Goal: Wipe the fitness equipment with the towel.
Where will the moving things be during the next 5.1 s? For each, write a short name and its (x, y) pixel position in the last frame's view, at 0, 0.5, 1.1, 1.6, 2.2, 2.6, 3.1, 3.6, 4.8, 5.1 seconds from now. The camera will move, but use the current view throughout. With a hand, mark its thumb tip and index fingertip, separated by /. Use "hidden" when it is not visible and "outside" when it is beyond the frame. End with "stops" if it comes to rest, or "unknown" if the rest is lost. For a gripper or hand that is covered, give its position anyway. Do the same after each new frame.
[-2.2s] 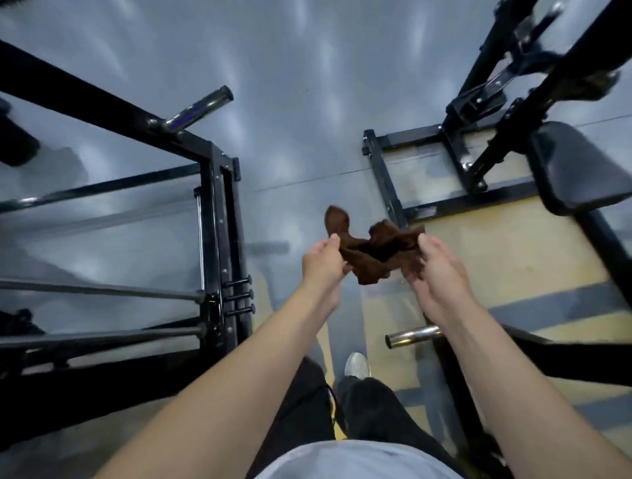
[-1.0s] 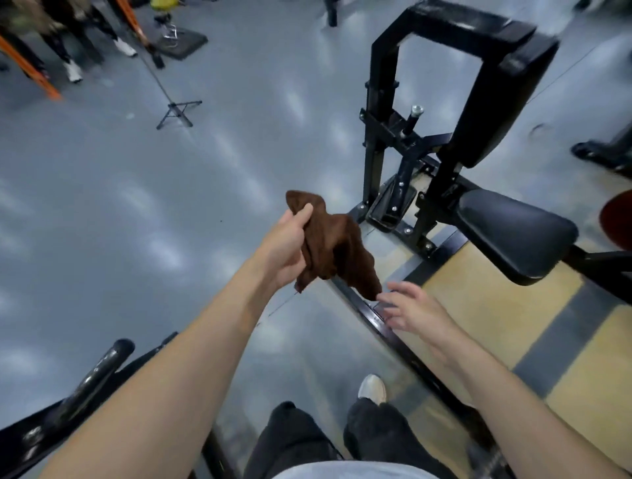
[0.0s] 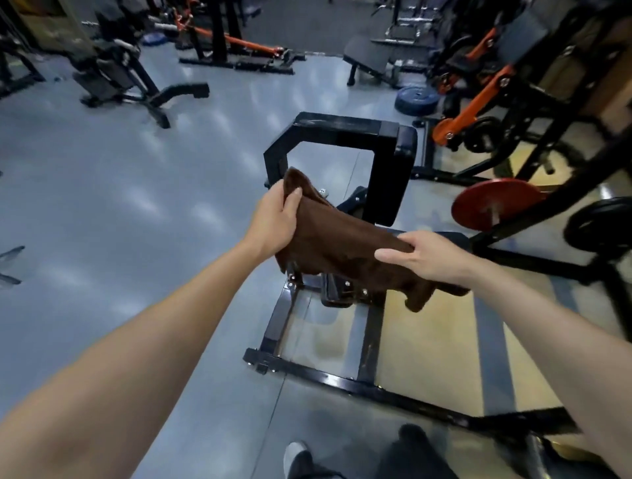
brown towel: (351, 245) (373, 228) (403, 228) (395, 263) (386, 265) (377, 264) (369, 236) (369, 220) (361, 213) (370, 210)
left hand: (297, 187)/(305, 194) (344, 152)/(343, 163) (385, 231)/(393, 241) (357, 229)/(353, 234) (335, 234)/(333, 233) (343, 252)/(343, 247) (322, 239)/(326, 236) (310, 213)/(312, 220) (355, 196)/(364, 195) (352, 189)/(369, 186)
right hand: (373, 251)/(388, 264) (413, 196)/(383, 198) (446, 197)/(412, 200) (441, 241)/(430, 248) (439, 239)/(431, 238) (425, 245)/(422, 240) (421, 213)/(420, 215) (421, 193)/(421, 198) (382, 196)/(379, 187) (399, 188)/(376, 195)

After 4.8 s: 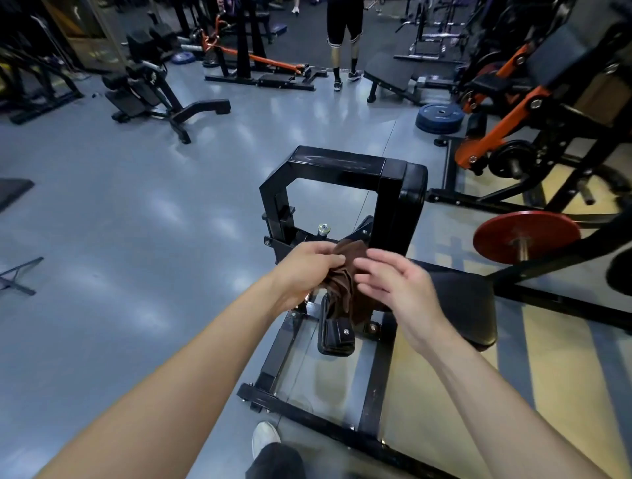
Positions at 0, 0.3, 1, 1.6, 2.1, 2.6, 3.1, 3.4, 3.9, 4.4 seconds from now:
brown towel: (348, 281) (355, 284) (350, 279) (350, 278) (367, 294) (355, 276) (328, 261) (304, 238) (236, 195) (258, 197)
left hand: (341, 260)/(352, 260) (334, 256)/(355, 253) (316, 251)/(317, 260) (341, 242)/(346, 258) (329, 277)/(344, 270) (303, 258)/(326, 254) (306, 221)/(320, 210) (289, 206)/(298, 219) (239, 176)/(255, 195) (262, 173)/(272, 191)
right hand: (371, 266)/(369, 253) (394, 254)/(368, 258) (380, 245)/(375, 246) (369, 290)/(365, 288) (398, 271)/(386, 267) (401, 292)/(383, 278) (313, 250)/(321, 248) (295, 207)/(294, 210) (226, 196)/(226, 191) (243, 193)/(258, 174)

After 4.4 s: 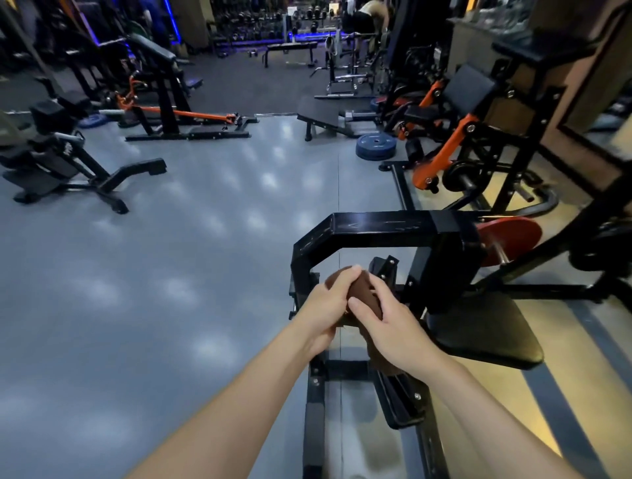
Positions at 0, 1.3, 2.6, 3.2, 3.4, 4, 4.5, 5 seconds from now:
brown towel: (363, 298) (400, 211) (348, 216) (387, 211) (379, 206) (344, 205) (339, 205) (360, 203)
left hand: (361, 269)/(370, 284) (338, 246)/(332, 227) stops
right hand: (351, 299)/(354, 270) (392, 217)/(404, 212) (351, 228)/(350, 218) (385, 219)/(389, 208) (373, 211)/(382, 204) (339, 216)/(344, 205) (335, 217)/(341, 206) (354, 211)/(362, 202)

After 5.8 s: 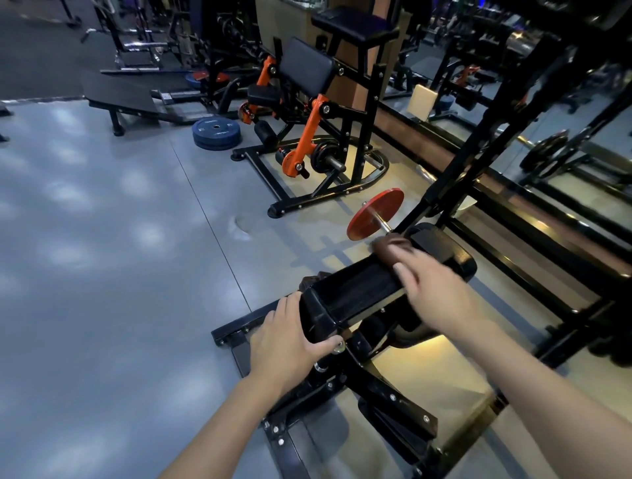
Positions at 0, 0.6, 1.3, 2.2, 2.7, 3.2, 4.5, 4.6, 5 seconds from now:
brown towel: (391, 249) (388, 261) (399, 256) (386, 246) (399, 237) (387, 250) (300, 318) (312, 301) (300, 315)
left hand: (343, 334)/(306, 298) (344, 336)/(310, 300) (343, 334)/(309, 297) (343, 334)/(304, 294) (344, 334)/(304, 293) (343, 340)/(307, 296) (293, 385)/(267, 344) stops
right hand: (396, 263)/(388, 243) (395, 278)/(389, 249) (412, 234)/(399, 234) (383, 244)/(389, 232) (402, 246)/(405, 228) (385, 259)/(387, 239) (291, 349)/(285, 323) (310, 328)/(308, 301) (293, 344)/(287, 325)

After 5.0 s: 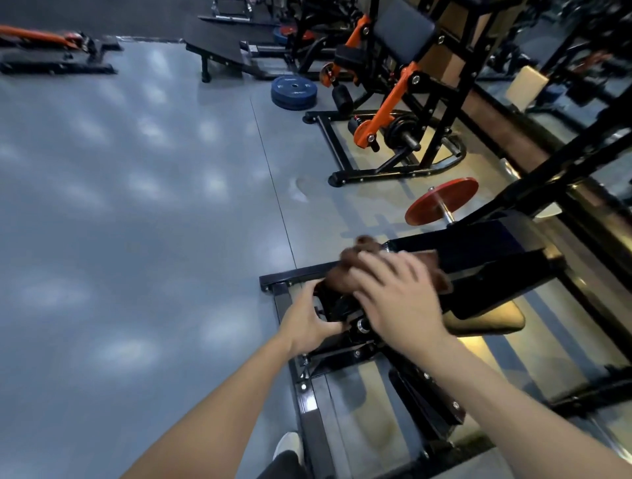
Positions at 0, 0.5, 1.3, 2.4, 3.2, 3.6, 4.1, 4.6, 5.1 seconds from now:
brown towel: (373, 265) (382, 256) (345, 293) (373, 274) (468, 264) (454, 266) (427, 261) (410, 249) (428, 230)
left hand: (346, 329)/(327, 288) (347, 325)/(327, 286) (334, 323)/(324, 296) (343, 334)/(322, 285) (440, 231)/(442, 240) (428, 226)/(426, 231) (403, 242)/(412, 243) (363, 243)/(381, 245) (394, 263)/(408, 267)
right hand: (362, 289)/(358, 271) (378, 280)/(377, 262) (335, 321)/(331, 300) (371, 300)/(362, 279) (510, 234)/(459, 236) (504, 233)/(477, 243) (442, 266)/(431, 248) (442, 253)/(436, 242) (436, 218)/(413, 212)

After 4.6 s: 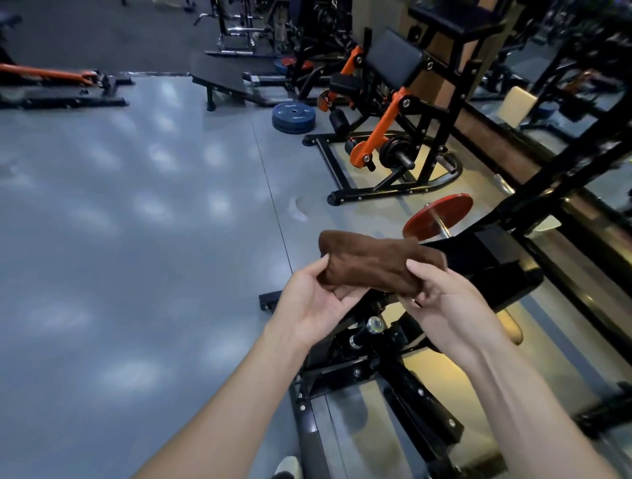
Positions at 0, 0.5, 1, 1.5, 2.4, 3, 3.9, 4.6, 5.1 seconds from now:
brown towel: (378, 263) (393, 244) (333, 286) (338, 294) (349, 268) (376, 267) (481, 244) (445, 246) (501, 358)
left hand: (336, 259)/(355, 260) (363, 276)/(379, 280) (335, 343)/(308, 299) (334, 337)/(317, 305) (335, 344)/(318, 302) (335, 340)/(311, 298) (388, 305)/(366, 259) (384, 308)/(355, 263) (431, 355)/(436, 357)
right hand: (406, 266)/(399, 256) (398, 234)/(380, 228) (337, 303)/(338, 274) (352, 317)/(340, 293) (359, 285)/(353, 269) (380, 273)/(382, 255) (491, 245)/(484, 232) (453, 250)/(447, 237) (507, 321)/(489, 319)

